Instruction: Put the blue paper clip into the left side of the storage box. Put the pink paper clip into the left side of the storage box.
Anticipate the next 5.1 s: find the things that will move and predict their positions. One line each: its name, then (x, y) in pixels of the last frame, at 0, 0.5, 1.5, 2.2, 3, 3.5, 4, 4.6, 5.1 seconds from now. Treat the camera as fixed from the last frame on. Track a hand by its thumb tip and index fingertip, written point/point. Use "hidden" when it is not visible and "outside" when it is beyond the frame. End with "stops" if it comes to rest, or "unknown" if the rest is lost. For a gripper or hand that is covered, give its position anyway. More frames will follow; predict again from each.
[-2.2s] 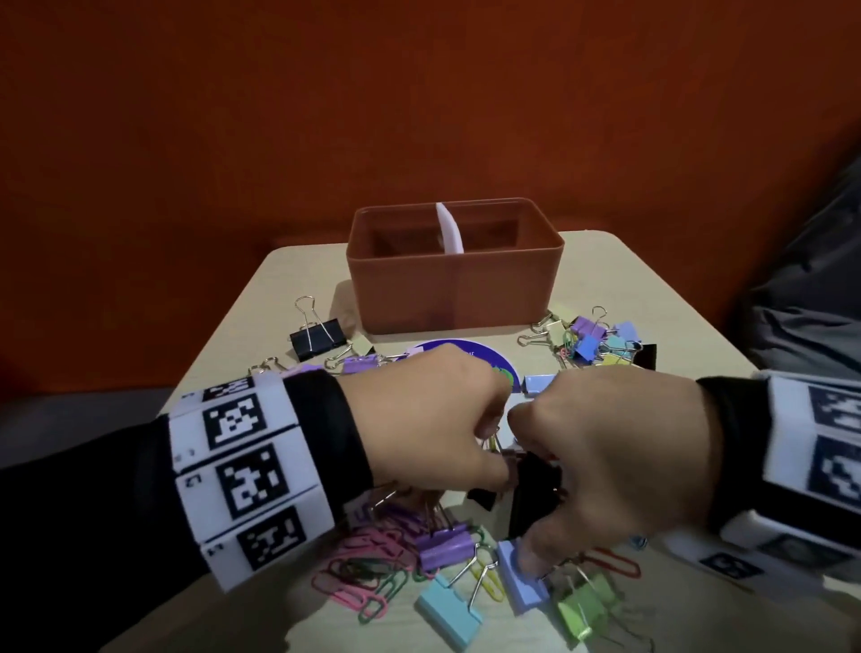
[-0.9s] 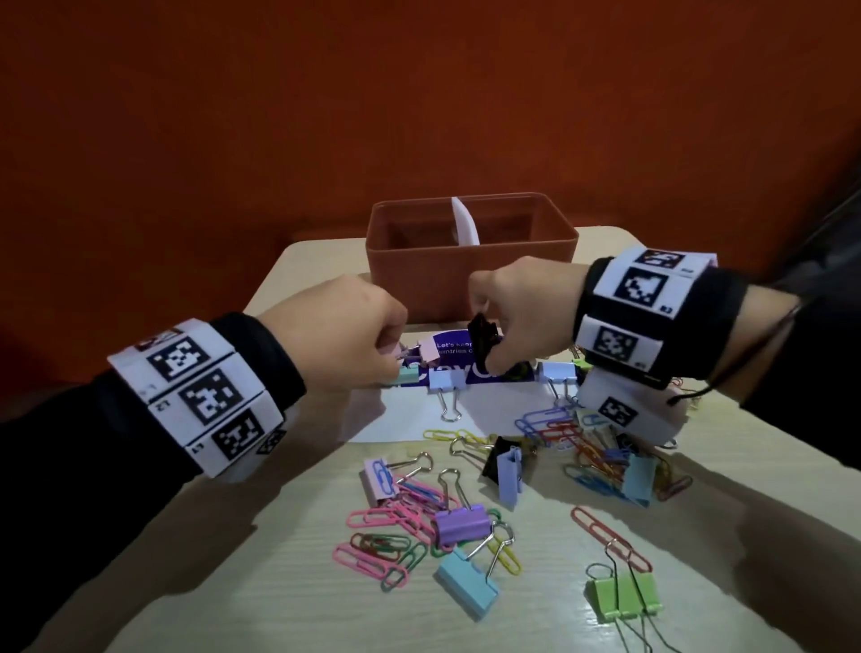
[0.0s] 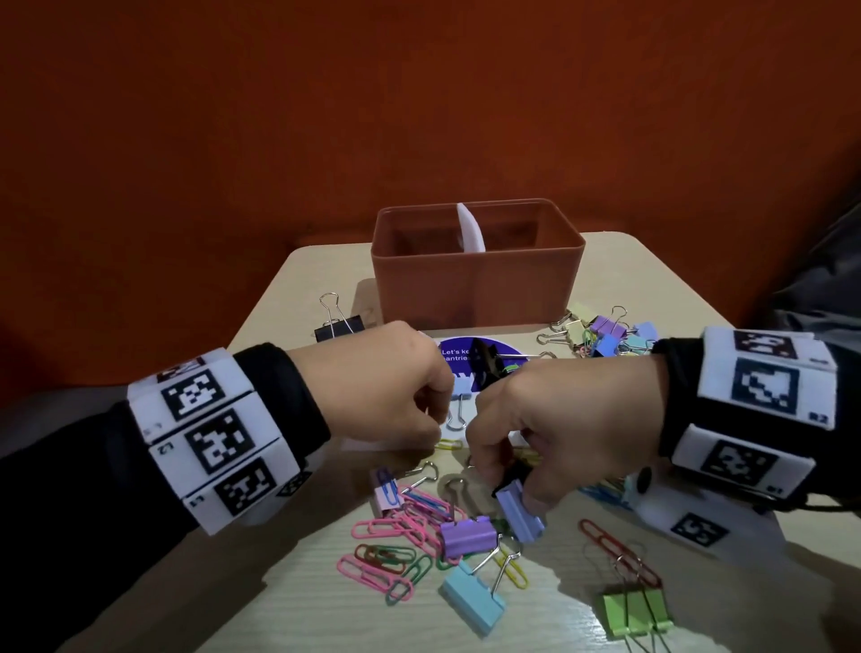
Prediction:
light blue binder clip: (519, 512) (501, 352) hidden (541, 347) stops
blue paper clip: hidden hidden hidden hidden hidden (543, 468) (543, 468) (529, 452) (470, 244)
left hand: (450, 427)/(443, 421) (456, 438)/(461, 435) (447, 440)/(444, 440) (478, 388)/(482, 408) (513, 361)/(519, 400) (526, 432)/(513, 424) (539, 451)/(533, 447) (512, 455)/(490, 440) (470, 261)/(450, 274)
right hand: (514, 504)/(482, 480) (507, 359)/(507, 339) (516, 450)/(503, 454) (555, 350)/(536, 353) (563, 480)/(551, 416) (544, 375)/(554, 377) (582, 355)/(567, 343) (565, 343)/(531, 342) (511, 268)/(477, 254)

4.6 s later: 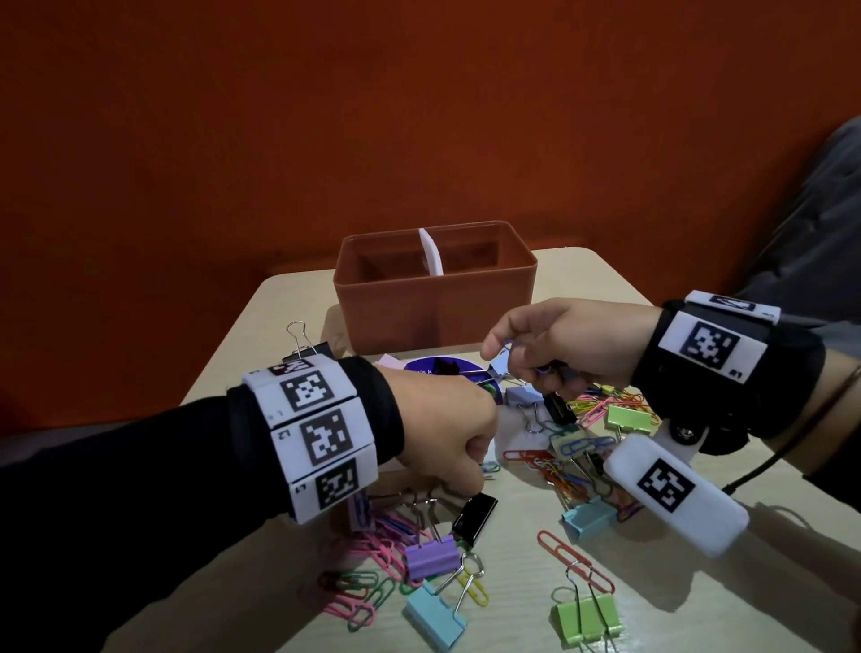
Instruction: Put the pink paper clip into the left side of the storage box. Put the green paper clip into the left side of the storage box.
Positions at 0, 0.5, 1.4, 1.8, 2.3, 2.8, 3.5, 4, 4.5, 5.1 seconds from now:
black binder clip: (474, 518) (474, 518) (474, 518) (464, 510) (470, 446) (452, 410) (439, 346) (407, 401) stops
pale pink binder clip: (359, 510) (359, 510) (359, 510) (358, 508) (376, 465) (380, 438) (343, 386) hidden hidden hidden
blue paper clip: (490, 467) (422, 271) hidden hidden hidden hidden hidden hidden hidden hidden
small blue paper clip: (353, 510) (353, 510) (353, 510) (358, 507) (378, 468) (427, 477) stops
pink paper clip: (341, 553) (341, 553) (341, 553) (341, 553) (341, 553) (341, 553) (341, 553) (341, 553) (341, 553) (388, 510)
small yellow paper clip: hidden hidden hidden hidden hidden hidden (327, 527) (334, 533) (354, 487) hidden
left hand: (475, 472)/(454, 459) (425, 285)/(408, 299) (388, 322)/(388, 303) (369, 541)/(378, 477) (379, 487)/(419, 448) (391, 468)/(411, 430) (351, 386)/(347, 369) (329, 540)/(339, 505) (349, 487)/(334, 481) (384, 511)/(401, 483)
right hand: (520, 360)/(489, 360) (464, 291)/(431, 279) (426, 404)/(405, 396) (449, 564)/(431, 501) (449, 465)/(426, 464) (430, 436)/(424, 398) (416, 358)/(426, 346) (451, 469)/(442, 451) (429, 442)/(428, 444) (444, 554)/(423, 526)

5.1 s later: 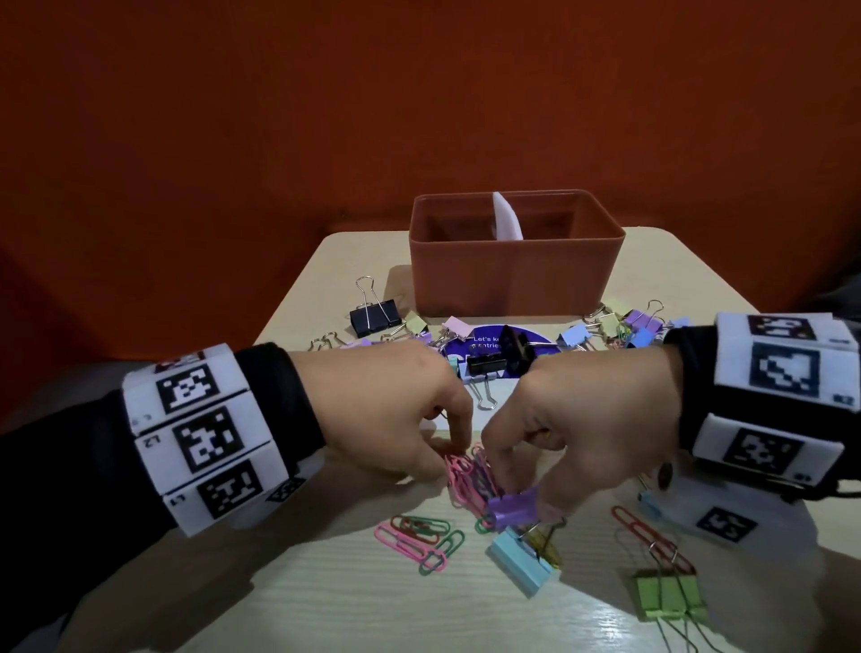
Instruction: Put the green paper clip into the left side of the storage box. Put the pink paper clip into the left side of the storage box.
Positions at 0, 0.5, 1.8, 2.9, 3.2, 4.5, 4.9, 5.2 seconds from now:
purple binder clip: (513, 508) (549, 512) stops
pink paper clip: (468, 491) (468, 491) (468, 491) (483, 484) (465, 459) (429, 376) hidden hidden
green paper clip: hidden (492, 481) (492, 481) (489, 459) (489, 453) hidden hidden hidden
left hand: (455, 466)/(470, 442) (445, 450)/(437, 448) (464, 227)/(462, 221) (468, 467)/(471, 470) (448, 456)/(454, 451) (443, 399)/(457, 425) (414, 398)/(441, 427) (435, 550)/(448, 502)
right hand: (520, 513)/(498, 484) (486, 438)/(511, 427) (488, 211)/(480, 219) (488, 445)/(482, 422) (487, 429)/(501, 429) (476, 424)/(495, 425) (493, 382)/(477, 412) (506, 424)/(488, 459)

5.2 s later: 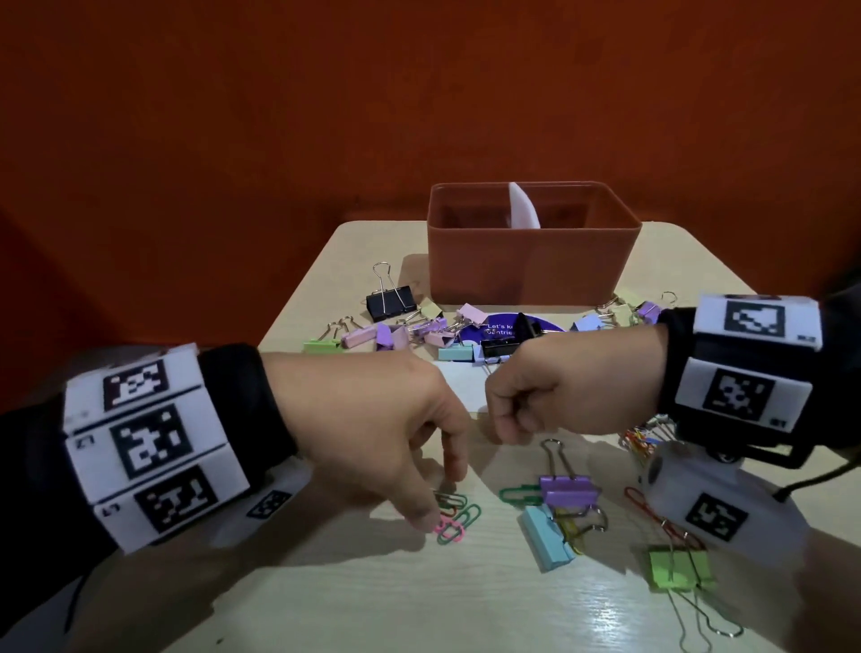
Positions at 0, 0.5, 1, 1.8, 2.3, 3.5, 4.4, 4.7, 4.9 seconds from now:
green paper clip: (521, 494) (515, 492) (479, 473) (483, 474) hidden hidden hidden hidden hidden
bunch of pink and green paper clips: (452, 517) (447, 454) (385, 373) hidden hidden hidden hidden hidden hidden
small red paper clip: hidden hidden (269, 430) (269, 430) hidden (324, 404) hidden hidden hidden
left hand: (454, 522)/(466, 478) (443, 459)/(430, 452) (383, 399)/(381, 372) (359, 368)/(299, 385) (284, 434)/(254, 423) (301, 407)/(275, 418) (444, 139)/(475, 158) (485, 192)/(506, 197) (467, 182)/(492, 174)
right hand: (522, 406)/(505, 438) (505, 471)/(506, 476) (503, 439)/(506, 439) (454, 438)/(478, 424) (469, 443)/(488, 443) (346, 381)/(357, 375) (475, 215)/(484, 241) (532, 178)/(526, 194) (504, 174)/(494, 175)

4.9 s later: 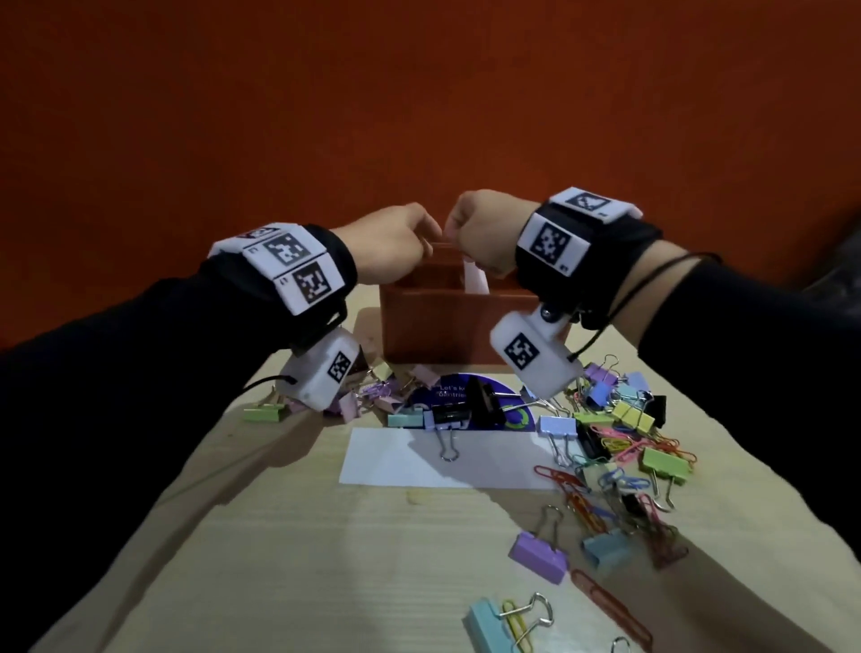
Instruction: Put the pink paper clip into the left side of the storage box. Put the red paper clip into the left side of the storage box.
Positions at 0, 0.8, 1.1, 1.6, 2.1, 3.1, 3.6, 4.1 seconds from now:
purple binder clip: (538, 556) (538, 556) (534, 564) (516, 537) (464, 446) (428, 444) (410, 444) (410, 444)
large teal binder clip: (490, 627) (490, 627) (490, 627) (490, 627) (490, 627) (490, 627) (491, 599) (492, 573)
small teal binder clip: (608, 548) (608, 548) (606, 515) (603, 465) (603, 442) (523, 412) stops
orange paper clip: hidden hidden hidden hidden (556, 480) (572, 526) (584, 531) hidden
blue paper clip: hidden hidden hidden hidden hidden (531, 488) (538, 471) (545, 454)
left hand: (418, 248)/(443, 240) (580, 528)/(554, 508) (578, 551)/(533, 509) (534, 548)/(524, 503) (490, 478)/(493, 461) (467, 453)/(445, 433) unknown
right hand: (454, 242)/(444, 243) (594, 453)/(581, 439) (579, 567)/(606, 504) (600, 488)/(577, 460) (597, 471)/(528, 467) (542, 437)/(543, 429) (538, 522)/(555, 471) (540, 465)/(539, 465)

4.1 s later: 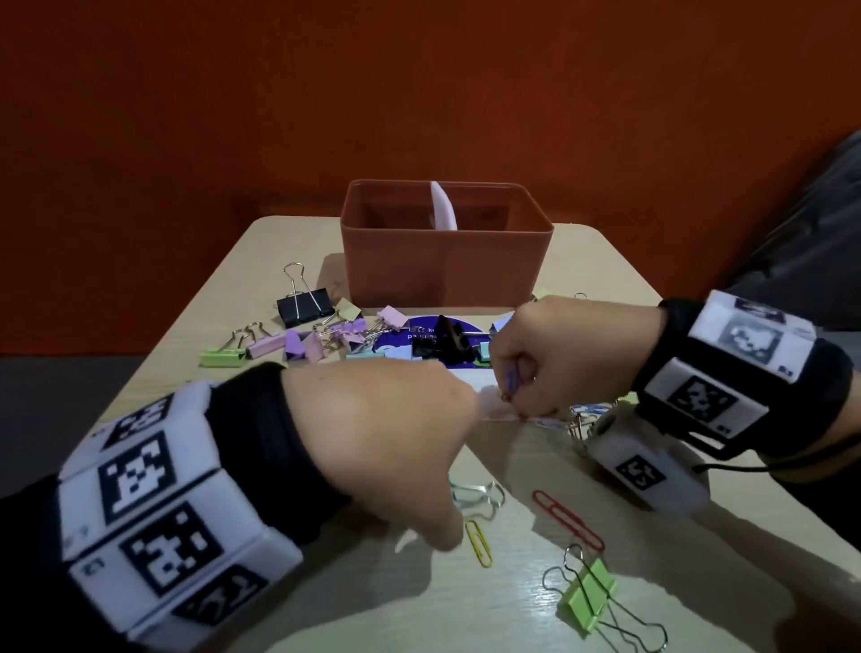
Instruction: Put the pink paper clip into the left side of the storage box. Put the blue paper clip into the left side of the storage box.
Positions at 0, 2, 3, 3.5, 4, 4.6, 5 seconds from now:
large teal binder clip: (457, 495) hidden hidden (389, 410) stops
large red paper clip: (568, 520) (568, 520) (585, 531) hidden hidden hidden hidden
blue paper clip: (511, 384) (530, 388) (548, 275) (545, 249) (436, 173) hidden hidden
left hand: (444, 521)/(415, 465) (505, 482)/(509, 471) (580, 522)/(572, 509) (534, 260)/(488, 297) (391, 180)/(398, 197) (476, 272)/(468, 270) (462, 351)/(505, 348)
right hand: (506, 395)/(505, 394) (526, 412)/(541, 413) (546, 307)/(522, 309) (531, 278)/(519, 274) (426, 160)/(415, 163) (500, 286)/(498, 273) (586, 398)/(537, 383)

